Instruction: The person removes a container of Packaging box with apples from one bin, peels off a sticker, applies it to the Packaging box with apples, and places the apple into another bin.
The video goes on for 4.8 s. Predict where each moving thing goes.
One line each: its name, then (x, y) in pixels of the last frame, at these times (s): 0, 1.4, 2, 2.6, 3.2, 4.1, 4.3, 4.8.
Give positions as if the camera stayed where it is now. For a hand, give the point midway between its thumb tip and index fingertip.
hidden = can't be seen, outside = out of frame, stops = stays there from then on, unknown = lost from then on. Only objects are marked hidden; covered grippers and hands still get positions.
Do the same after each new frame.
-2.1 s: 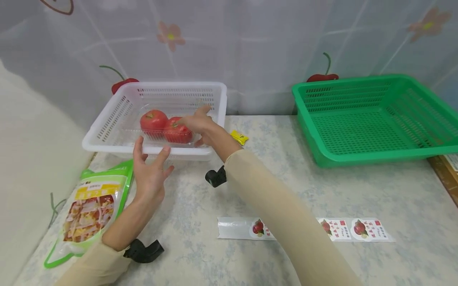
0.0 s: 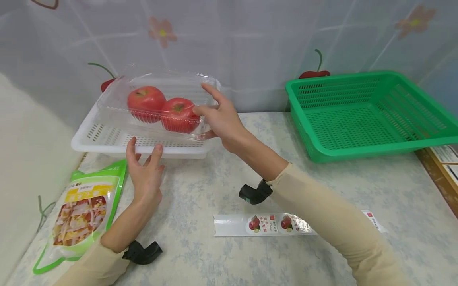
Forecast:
clear plastic box with two apples: (159, 107) (263, 152) (266, 159) (264, 161) (256, 162) stops
left hand: (149, 140) (150, 141) (150, 141) (150, 141) (151, 141) (150, 142) (151, 143) (175, 163)
right hand: (200, 96) (310, 140) (311, 148) (307, 150) (296, 152) (297, 153) (298, 154) (310, 172)

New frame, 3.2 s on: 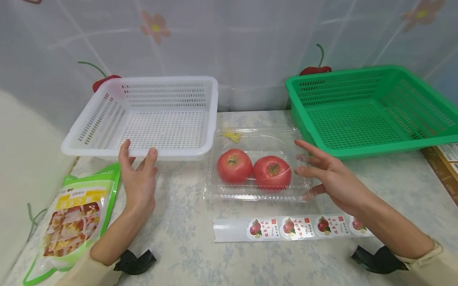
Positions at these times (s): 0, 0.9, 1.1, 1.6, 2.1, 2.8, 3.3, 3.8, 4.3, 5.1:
apple label sticker: (263, 229) (263, 229) (263, 229) (263, 229) (263, 229) (257, 228) (257, 228) (263, 225) (263, 228) (273, 236)
left hand: (144, 143) (144, 144) (144, 146) (170, 167) (225, 215) (239, 229) stops
right hand: (299, 153) (300, 154) (301, 155) (314, 175) (283, 214) (252, 231) (254, 232) (256, 228) (262, 230) (278, 234)

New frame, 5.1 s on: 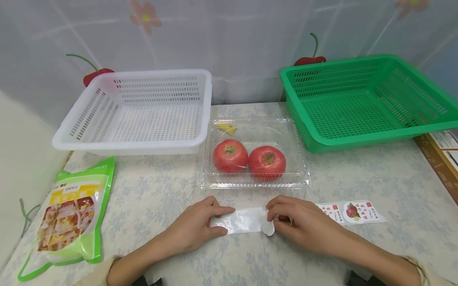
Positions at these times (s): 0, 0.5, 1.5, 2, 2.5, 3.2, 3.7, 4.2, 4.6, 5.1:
apple label sticker: (268, 226) (276, 226) (290, 197) (273, 163) (253, 147) stops
left hand: (233, 221) (233, 221) (232, 222) (222, 204) (209, 169) (213, 168) stops
right hand: (274, 224) (281, 223) (296, 195) (279, 159) (258, 145) (255, 149) (257, 156) (246, 148) (247, 148) (254, 148)

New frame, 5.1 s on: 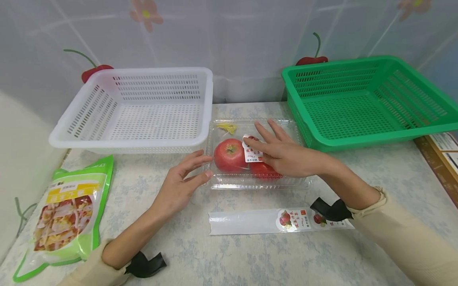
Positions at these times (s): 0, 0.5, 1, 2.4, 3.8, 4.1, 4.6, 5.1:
right hand: (255, 148) (251, 146) (255, 144) (258, 148) (253, 173) (260, 162) (259, 148) (263, 155)

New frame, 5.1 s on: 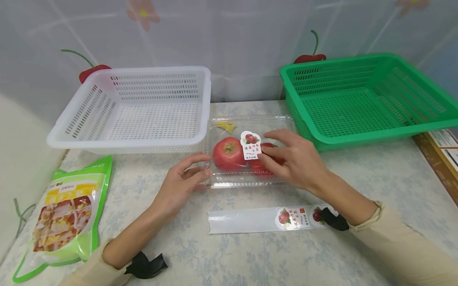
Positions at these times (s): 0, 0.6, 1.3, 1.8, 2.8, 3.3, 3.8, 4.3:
left hand: (213, 167) (213, 164) (217, 158) stops
right hand: (262, 154) (255, 155) (255, 144) (260, 149) (261, 141) (261, 138) (269, 135) (350, 122)

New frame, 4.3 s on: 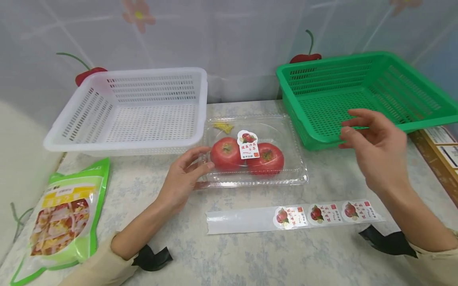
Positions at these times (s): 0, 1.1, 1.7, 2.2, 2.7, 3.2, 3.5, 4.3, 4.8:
clear plastic box with two apples: (250, 152) (255, 156) (263, 165) (263, 172) (262, 161) (286, 121) (312, 93) (357, 92) (352, 98)
left hand: (214, 158) (213, 157) (215, 168) (211, 176) (207, 165) (225, 126) (253, 96) (331, 79) (332, 88)
right hand: (345, 121) (396, 113) stops

